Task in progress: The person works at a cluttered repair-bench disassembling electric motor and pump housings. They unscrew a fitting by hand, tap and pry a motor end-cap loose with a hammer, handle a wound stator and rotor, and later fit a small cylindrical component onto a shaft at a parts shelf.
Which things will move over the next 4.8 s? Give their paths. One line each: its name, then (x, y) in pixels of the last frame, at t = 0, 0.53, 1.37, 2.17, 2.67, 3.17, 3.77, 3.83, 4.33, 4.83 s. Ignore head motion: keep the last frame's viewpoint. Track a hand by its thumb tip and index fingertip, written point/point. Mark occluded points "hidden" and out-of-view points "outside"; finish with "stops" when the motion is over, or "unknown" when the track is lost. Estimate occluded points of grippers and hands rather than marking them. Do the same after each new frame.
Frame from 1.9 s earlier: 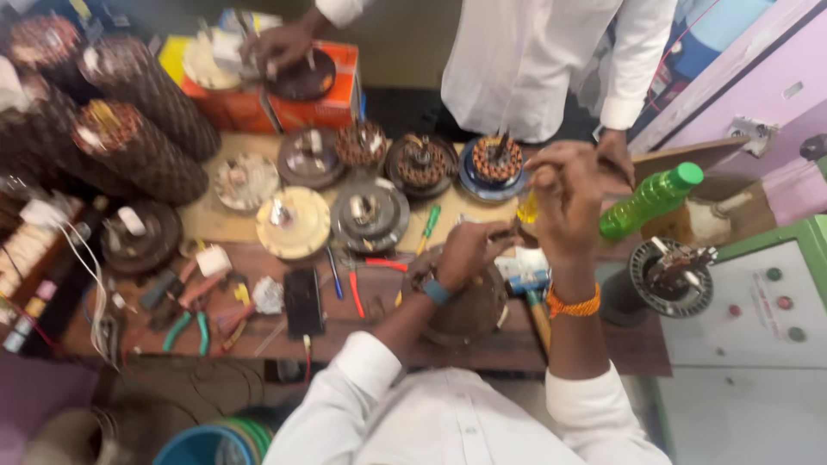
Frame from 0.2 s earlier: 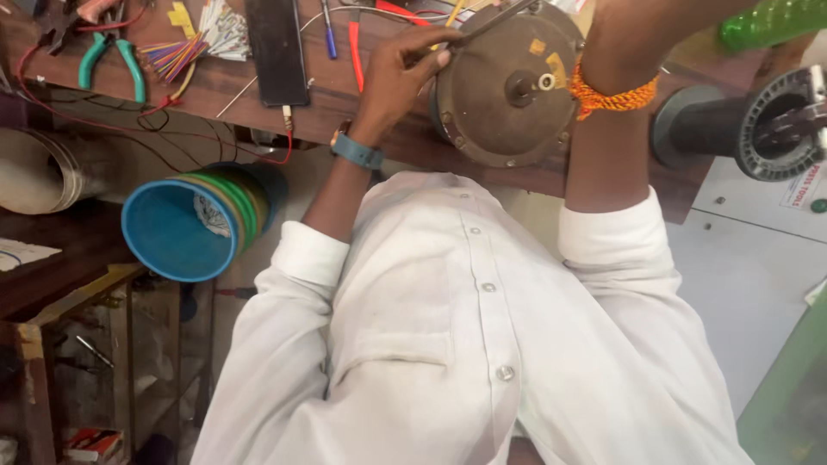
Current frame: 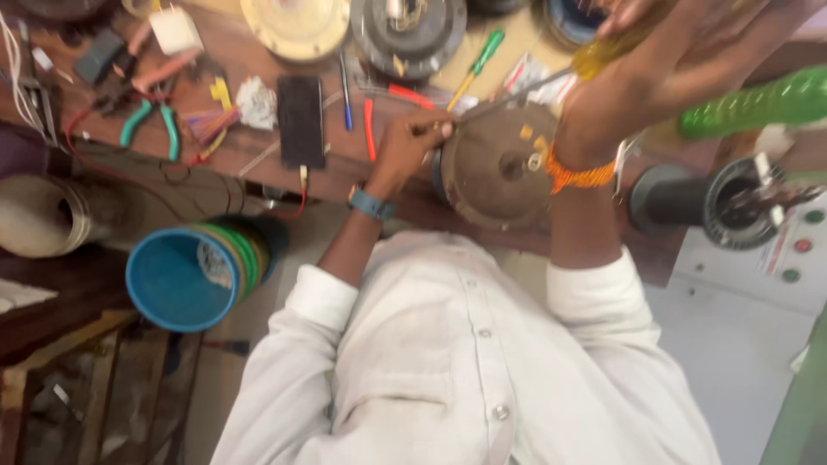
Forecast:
yellow-handled screwdriver: (569, 70) (543, 65) (561, 11) outside (513, 11) (540, 21) (637, 230) (633, 231) (597, 239) (561, 227)
left hand: (449, 129)/(455, 118) (461, 140)/(458, 114) (481, 133)/(482, 104) (459, 86)/(449, 34) (501, 73)/(465, 61) (483, 96)/(488, 57) (463, 216)/(481, 193) (463, 213)/(476, 196) (464, 210)/(472, 203) (527, 161)/(534, 100)
right hand: outside (534, 11)/outside outside outside outside outside (806, 281)/(730, 235) (798, 281)/(724, 233) (728, 305)/(710, 254) (682, 300)/(642, 263)

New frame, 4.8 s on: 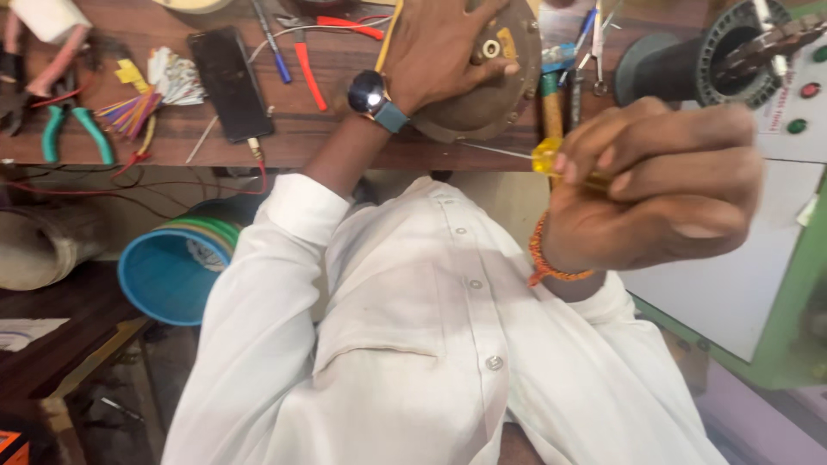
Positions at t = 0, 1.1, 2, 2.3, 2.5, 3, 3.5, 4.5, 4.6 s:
yellow-handled screwdriver: (545, 156) (582, 119) (561, 160) (559, 158) (545, 156) (543, 136) (591, 225) (556, 154) (548, 159)
brown fan motor housing with shaft: (472, 67) (462, 60) (462, 60) (462, 60) (462, 63) (465, 59) (468, 50) stops
left hand: (507, 72)/outside (451, 147)/(467, 124) (449, 144)/(463, 131) (458, 128)/(465, 87) (503, 68)/outside (490, 47)/outside (472, 150)/(492, 90) (479, 141)/(483, 120) (473, 133)/(482, 115)
right hand: (693, 220)/(645, 178) (748, 145)/(674, 73) (742, 205)/(629, 165) (658, 166)/(580, 108) (681, 148)/(591, 113) (784, 125)/(641, 122) (669, 253)/(567, 211) (529, 187)/(535, 134) (542, 171)/(546, 124)

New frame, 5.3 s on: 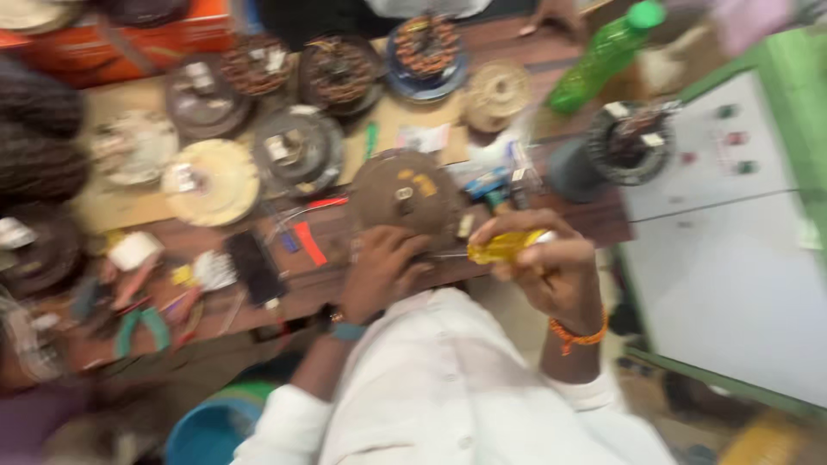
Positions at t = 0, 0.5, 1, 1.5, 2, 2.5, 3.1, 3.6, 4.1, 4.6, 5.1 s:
yellow-handled screwdriver: (488, 251) (591, 257) (548, 187) (561, 196) stops
left hand: (425, 268)/(426, 240) (429, 263)/(418, 253) (360, 230)/(369, 227) (361, 201)/(355, 190) (367, 165)/(350, 167) (360, 170)/(351, 165) (358, 174)/(352, 167) (358, 176)/(362, 164) (360, 170)/(359, 161) stops
right hand: (506, 264)/(529, 245) (620, 278)/(604, 259) (550, 197)/(549, 190) (451, 161)/(459, 154) (444, 151)/(450, 145) (445, 157)/(452, 149) (487, 118)/(475, 95) (546, 41)/(539, 15) (446, 150)/(444, 137) (434, 157)/(430, 146) (442, 157)/(446, 145)

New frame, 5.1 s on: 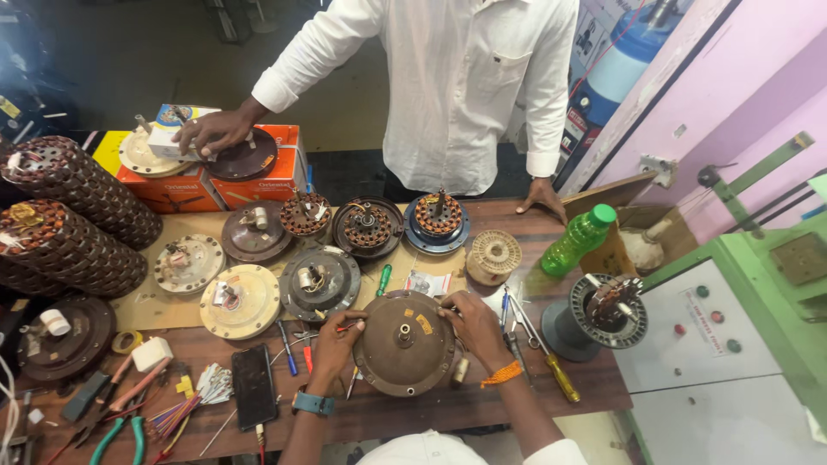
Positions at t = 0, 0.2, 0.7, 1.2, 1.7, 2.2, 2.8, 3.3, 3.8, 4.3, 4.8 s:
left hand: (369, 316)/(370, 307) (362, 301)/(360, 296) (335, 307)/(346, 310) (382, 326)/(390, 319) (377, 341)/(386, 337) (419, 362)/(434, 361) (499, 414)/(503, 392) (394, 398)/(393, 388) (418, 349)/(418, 329) (361, 401)/(346, 370) (416, 392)/(400, 303)
right hand: (441, 312)/(445, 302) (442, 312)/(438, 300) (440, 312)/(432, 303) (437, 313)/(433, 301) (440, 316)/(435, 303) (460, 302)/(454, 309) (503, 349)/(488, 358) (466, 312)/(464, 298) (482, 335)/(477, 336) (397, 318)/(400, 335) (480, 285)/(458, 301)

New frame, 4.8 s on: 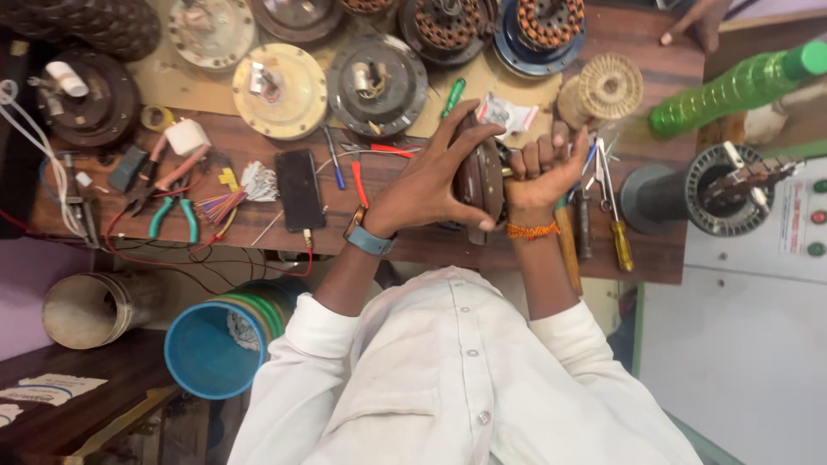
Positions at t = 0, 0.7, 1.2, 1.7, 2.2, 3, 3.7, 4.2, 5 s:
brown fan motor housing with shaft: (478, 178) (490, 176) (481, 184) (489, 184) (498, 185) (468, 194) (462, 192) (450, 200) (448, 198)
blue-headed hammer with wooden handle: (565, 226) (560, 194) (682, 144) (675, 132) (597, 177) (619, 166) (574, 203) (580, 187) (624, 181)
left hand: (495, 232)/(500, 124) (511, 217)/(479, 106) (498, 240)/(455, 120) (514, 239)/(472, 121) (514, 235)/(480, 109) (491, 254)/(466, 137) (490, 262)/(463, 136) (480, 264)/(444, 145) (471, 278)/(461, 169)
right hand: (593, 120)/(559, 136) (540, 201)/(587, 148) (643, 142)/(729, 109) (637, 142)/(719, 105) (592, 179)/(641, 128) (617, 156)/(651, 123) (570, 201)/(617, 147) (572, 184)/(610, 132) (602, 175)/(672, 129)

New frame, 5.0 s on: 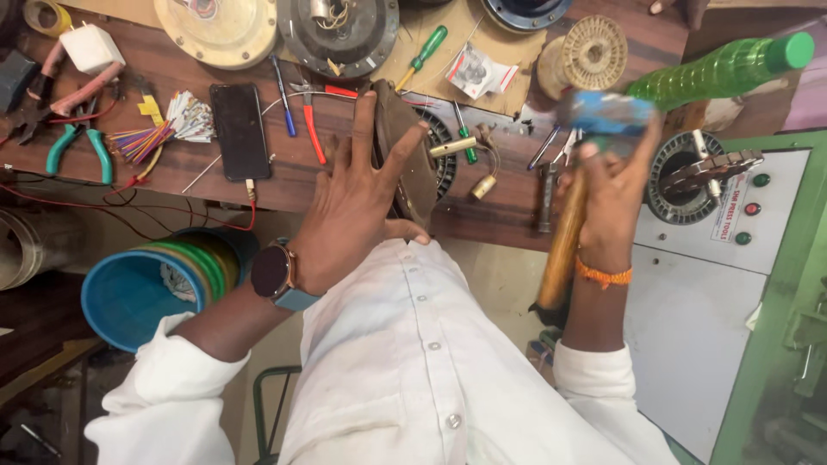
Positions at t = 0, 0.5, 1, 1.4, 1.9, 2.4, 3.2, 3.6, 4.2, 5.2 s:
brown fan motor housing with shaft: (404, 158) (412, 156) (412, 155) (401, 162) (392, 168) (395, 160) (396, 150) (417, 134) (463, 111) (466, 129)
blue-headed hammer with wooden handle: (591, 158) (599, 133) (563, 166) (519, 155) (537, 131) (544, 131) (530, 135) (665, 100) (633, 111) (563, 103)
left hand: (422, 247)/(420, 125) (453, 217)/(429, 108) (423, 233)/(428, 135) (408, 224)/(394, 126) (407, 241)/(389, 115) (403, 233)/(398, 126) (405, 222)/(392, 104) (421, 203)/(421, 80) (467, 166)/(460, 37) (472, 170)/(460, 51)
right hand: (568, 148)/(645, 106) (579, 132)/(655, 96) (557, 160)/(614, 112) (517, 149)/(572, 91) (517, 124)/(575, 63) (516, 130)/(590, 60) (539, 129)/(605, 61) (635, 84)/(727, 41) (649, 85)/(678, 48) (577, 73)/(617, 17)

